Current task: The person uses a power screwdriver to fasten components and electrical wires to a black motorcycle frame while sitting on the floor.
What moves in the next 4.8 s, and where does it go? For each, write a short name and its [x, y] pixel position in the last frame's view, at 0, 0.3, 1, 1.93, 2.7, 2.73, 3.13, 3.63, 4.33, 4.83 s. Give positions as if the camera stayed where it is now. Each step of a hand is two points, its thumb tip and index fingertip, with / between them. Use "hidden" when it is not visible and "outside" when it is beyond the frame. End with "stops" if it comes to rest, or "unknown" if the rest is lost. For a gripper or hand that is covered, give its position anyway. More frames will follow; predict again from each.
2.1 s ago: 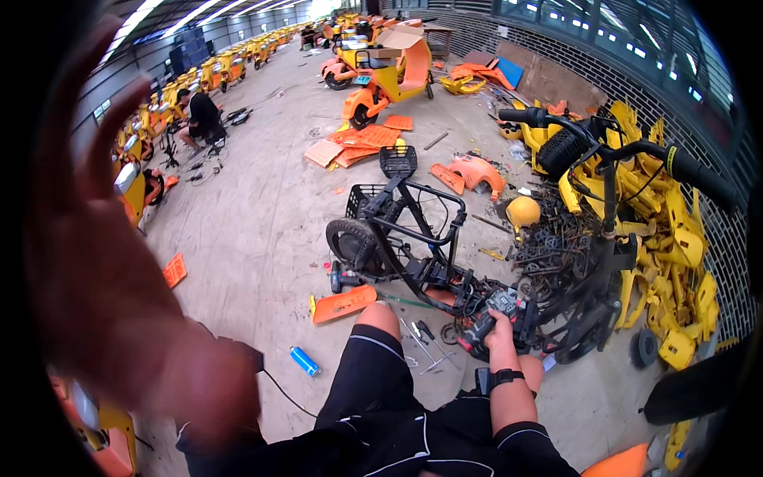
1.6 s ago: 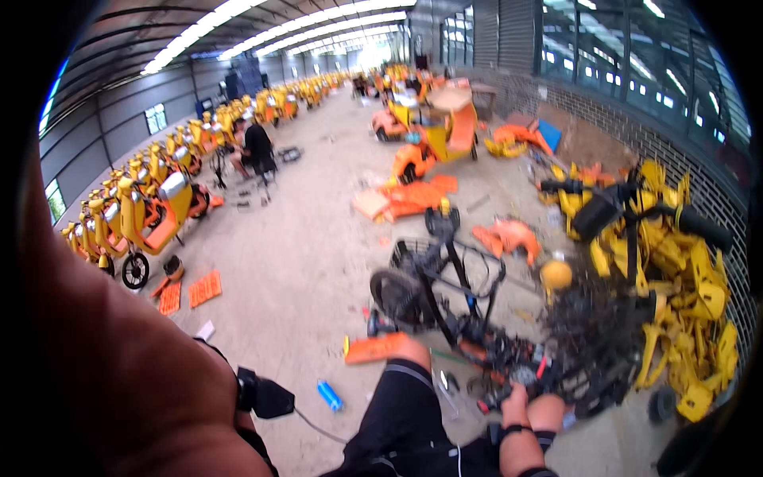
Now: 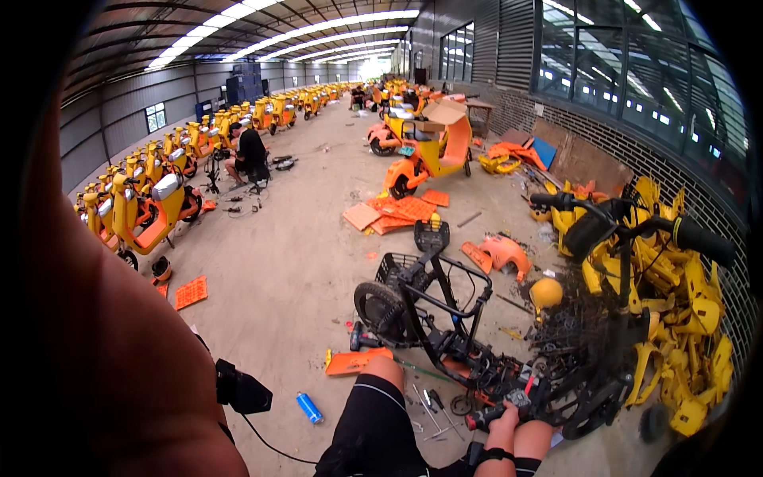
gray, black and red cordless power screwdriver: [496, 411] [492, 412] [514, 396] [488, 404] [488, 408] [489, 408] [485, 407] stops
right hand: [507, 401]/[506, 401] [490, 401]/[491, 401] [516, 391]/[507, 382] [487, 394]/[485, 393] stops

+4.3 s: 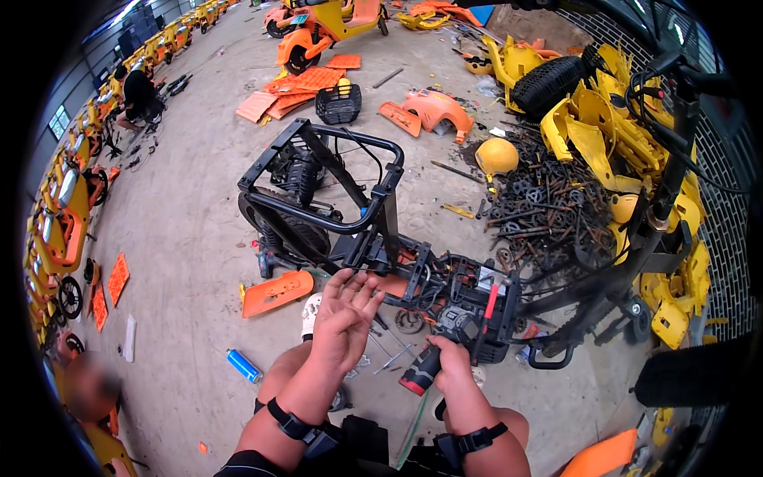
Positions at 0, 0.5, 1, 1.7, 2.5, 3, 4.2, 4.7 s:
left hand: [361, 313]/[350, 270] [293, 364]/[350, 344] outside outside outside outside outside [270, 360]/[316, 378]

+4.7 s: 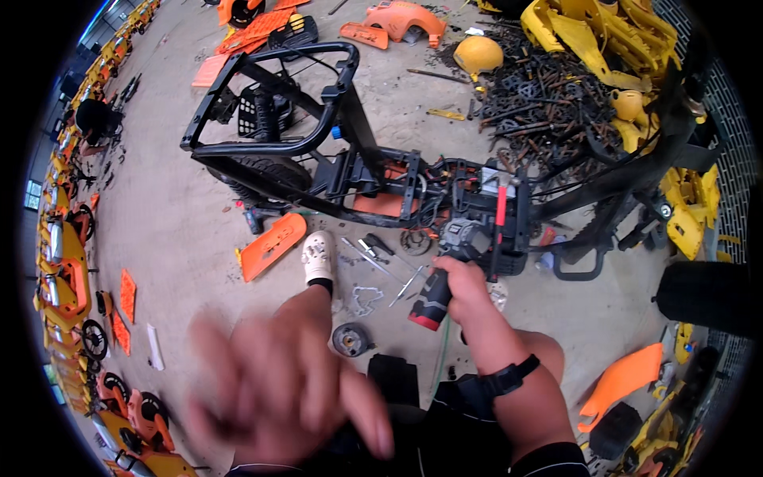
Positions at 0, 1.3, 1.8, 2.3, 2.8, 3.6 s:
left hand: [187, 358]/[251, 372] [394, 220]/[374, 178] [389, 211]/[375, 178] [399, 227]/[389, 199] [395, 241]/[392, 221] [379, 259]/[393, 227]
right hand: [435, 259]/[439, 257] [448, 251]/[448, 247] [442, 254]/[445, 249] [448, 253]/[449, 250] [439, 247]/[442, 247] [437, 252]/[440, 251]

